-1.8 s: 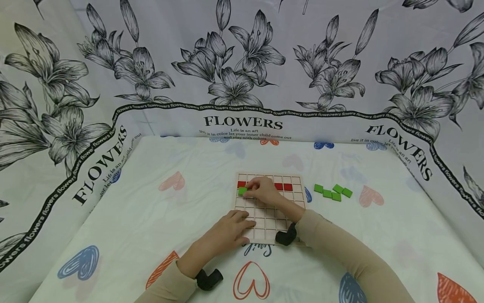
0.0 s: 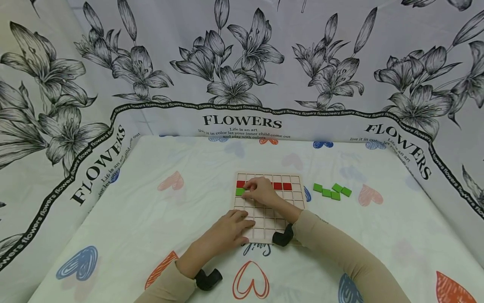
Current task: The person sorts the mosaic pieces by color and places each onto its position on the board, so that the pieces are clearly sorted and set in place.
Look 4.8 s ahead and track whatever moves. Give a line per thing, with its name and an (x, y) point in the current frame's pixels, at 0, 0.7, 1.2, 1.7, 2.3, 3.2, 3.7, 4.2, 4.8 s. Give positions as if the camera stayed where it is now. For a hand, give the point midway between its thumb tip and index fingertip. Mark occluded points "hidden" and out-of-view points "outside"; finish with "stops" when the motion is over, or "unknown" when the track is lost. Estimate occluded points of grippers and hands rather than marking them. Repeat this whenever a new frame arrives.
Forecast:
right hand: (237, 194) (243, 194) (253, 196) (260, 196) (275, 190) (298, 186) (308, 184) (319, 186) (333, 190)

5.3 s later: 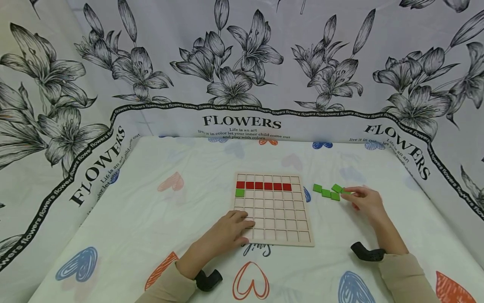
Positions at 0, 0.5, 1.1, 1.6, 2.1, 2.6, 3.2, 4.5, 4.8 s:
green square mosaic tile: (343, 191) (343, 191) (343, 191) (346, 192) (345, 192) (344, 191) (341, 191) (325, 189) (322, 189)
right hand: (340, 193) (345, 194) (346, 194) (345, 195) (345, 194) (345, 194) (341, 192) (325, 191) (322, 191)

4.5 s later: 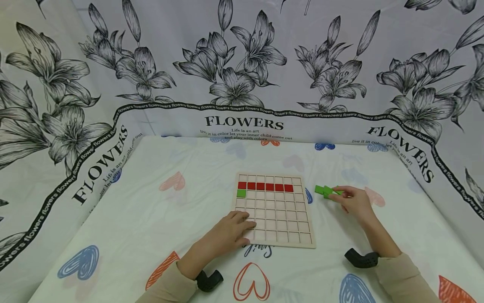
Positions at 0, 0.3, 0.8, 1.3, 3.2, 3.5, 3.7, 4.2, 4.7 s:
green square mosaic tile: (327, 191) (324, 190) (320, 190) (313, 190) (292, 193) (289, 193) (287, 194) (280, 196) (275, 197)
right hand: (327, 193) (324, 192) (318, 192) (311, 192) (291, 195) (288, 195) (285, 195) (279, 198) (273, 199)

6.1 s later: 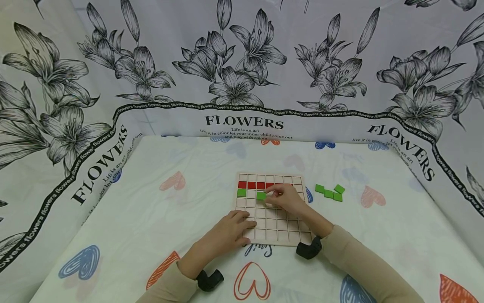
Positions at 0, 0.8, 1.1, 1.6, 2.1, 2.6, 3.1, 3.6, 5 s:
green square mosaic tile: (261, 196) (254, 193) stops
right hand: (259, 198) (251, 194) (250, 194) (249, 194) (248, 194) (248, 194) (250, 196) (254, 196) (273, 197)

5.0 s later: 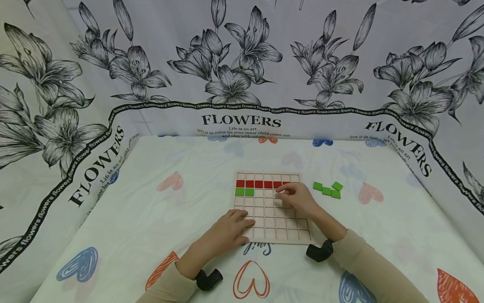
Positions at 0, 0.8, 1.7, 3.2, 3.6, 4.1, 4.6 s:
right hand: (271, 195) (286, 190) (302, 184) (314, 186) stops

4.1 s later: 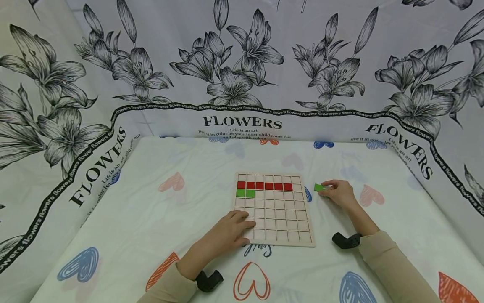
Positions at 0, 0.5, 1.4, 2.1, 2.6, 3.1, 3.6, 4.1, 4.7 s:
green square mosaic tile: (319, 188) (318, 188) (315, 187) (311, 188) (308, 190) (305, 189) (301, 190) (298, 191) (292, 191)
right hand: (317, 189) (317, 190) (314, 189) (311, 191) (308, 191) (304, 191) (300, 192) (296, 192) (289, 193)

